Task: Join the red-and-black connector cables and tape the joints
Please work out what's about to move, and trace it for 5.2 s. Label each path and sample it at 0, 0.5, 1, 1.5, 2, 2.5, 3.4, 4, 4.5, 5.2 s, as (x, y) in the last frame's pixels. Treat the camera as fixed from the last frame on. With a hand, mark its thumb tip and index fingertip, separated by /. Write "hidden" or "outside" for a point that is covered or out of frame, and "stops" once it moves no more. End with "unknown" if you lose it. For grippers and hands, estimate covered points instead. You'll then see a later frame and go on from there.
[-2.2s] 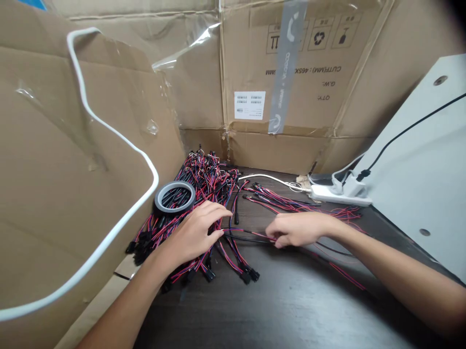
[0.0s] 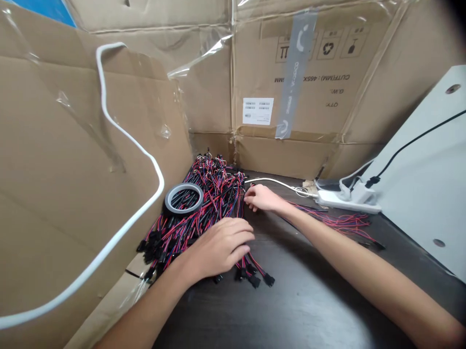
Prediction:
red-and-black connector cable: hidden hidden (302, 211) (301, 209) (350, 174) (369, 196) (250, 285) (285, 236) (249, 227) (215, 248)
red-and-black connector cable: (240, 235) (223, 239) hidden hidden hidden hidden hidden hidden hidden hidden
left hand: (248, 247)/(257, 242) (241, 252)/(229, 258) (244, 247)/(237, 253) (242, 244)/(235, 250) (241, 244)/(233, 251) (245, 238)/(241, 242) (243, 236)/(244, 241) (237, 227)/(237, 223) (196, 213)/(196, 224) (270, 225)/(267, 235)
right hand: (244, 200)/(246, 202) (236, 204)/(232, 193) (263, 193)/(264, 196) (263, 196)/(266, 200) (362, 111)/(363, 113) (361, 118)/(344, 118) (250, 290)/(253, 288) (273, 240)/(268, 239) (301, 226)/(307, 223) (284, 222)/(282, 223)

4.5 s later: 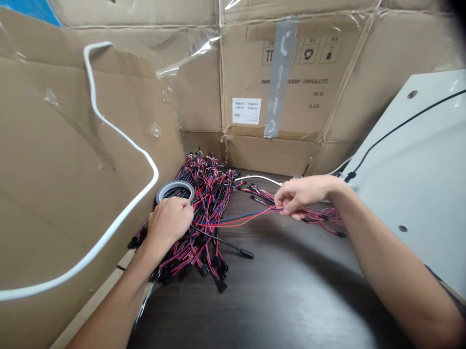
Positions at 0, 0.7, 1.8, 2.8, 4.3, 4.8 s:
red-and-black connector cable: (237, 220) (203, 241) (193, 257) (192, 255) (190, 256) (202, 249)
left hand: (186, 209)/(186, 220) (256, 217)/(253, 227) (264, 226)/(260, 236) (258, 218)/(256, 223) (249, 218)/(250, 222) (257, 225)/(252, 231)
right hand: (283, 217)/(288, 215) (268, 215)/(267, 216) (260, 229)/(257, 219) (260, 215)/(267, 206) (253, 218)/(254, 222) (267, 218)/(271, 222)

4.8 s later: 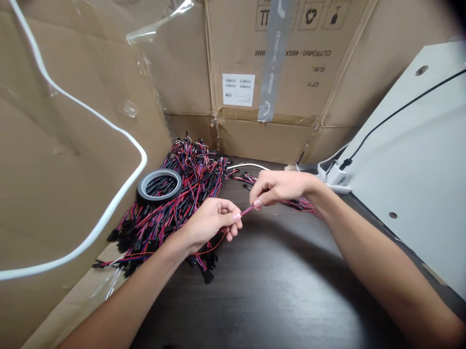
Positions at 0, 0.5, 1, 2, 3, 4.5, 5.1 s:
piece of black tape: hidden hidden hidden hidden (226, 181) (234, 187) (240, 201)
left hand: (246, 216)/(241, 222) (242, 218)/(244, 219) (243, 214)/(242, 219) (239, 213)/(237, 217) (236, 214)/(237, 214) stops
right hand: (256, 208)/(262, 213) (261, 206)/(266, 210) (258, 209)/(265, 213) outside (250, 205)/(227, 187) (239, 195)/(243, 198) (244, 205)/(254, 205)

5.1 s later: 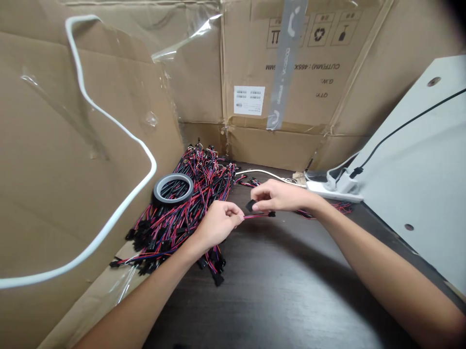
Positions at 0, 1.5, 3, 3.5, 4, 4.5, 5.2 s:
piece of black tape: (250, 206) (245, 221) (241, 207) (240, 204) (240, 203) (244, 205) (244, 212)
left hand: (244, 218)/(243, 222) (239, 229)/(241, 233) (245, 212)/(240, 218) (246, 207)/(237, 215) (244, 205)/(232, 205) (245, 207)/(244, 207) (245, 209)/(244, 215)
right hand: (254, 209)/(264, 209) (251, 223)/(249, 227) (250, 211)/(249, 213) (251, 207)/(251, 207) (248, 204)/(245, 207) stops

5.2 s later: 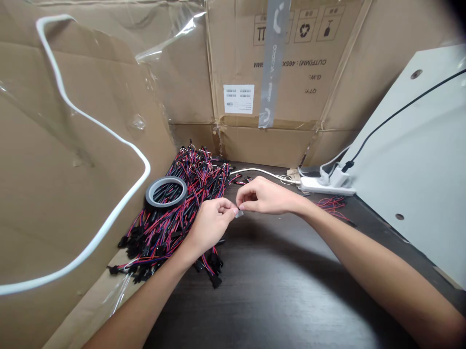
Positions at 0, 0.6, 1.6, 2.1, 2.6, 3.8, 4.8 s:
piece of black tape: (239, 213) (237, 215) (233, 209) (234, 209) (236, 206) (228, 207) (233, 207)
left hand: (240, 210)/(239, 216) (238, 213)/(225, 216) (234, 217)/(230, 218) (236, 210)/(228, 217) (235, 205)/(234, 214) (231, 207)/(228, 212) (230, 209)/(234, 212)
right hand: (244, 207)/(241, 211) (247, 211)/(237, 214) (235, 207)/(240, 210) (234, 209)/(238, 210) (237, 211)/(244, 218) (233, 209)/(231, 210) (235, 208)/(232, 210)

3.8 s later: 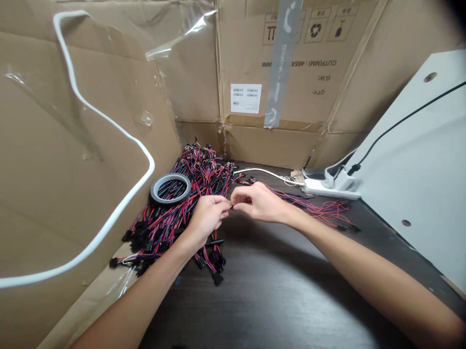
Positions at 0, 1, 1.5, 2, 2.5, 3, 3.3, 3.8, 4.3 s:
red-and-black connector cable: (188, 238) (189, 241) (191, 238) (190, 238) (187, 238) (194, 233) (198, 229) (210, 212) (215, 208)
piece of black tape: (232, 206) (236, 205) (238, 211) (235, 205) (235, 207) (239, 201) (244, 199) (257, 188) (269, 180)
right hand: (236, 207)/(235, 208) (238, 206)/(236, 209) (239, 211)/(237, 215) (242, 204)/(236, 210) (238, 208)/(237, 213) (246, 202)/(246, 205) (251, 198)/(248, 204) (262, 187)/(257, 190) (269, 180)/(267, 185)

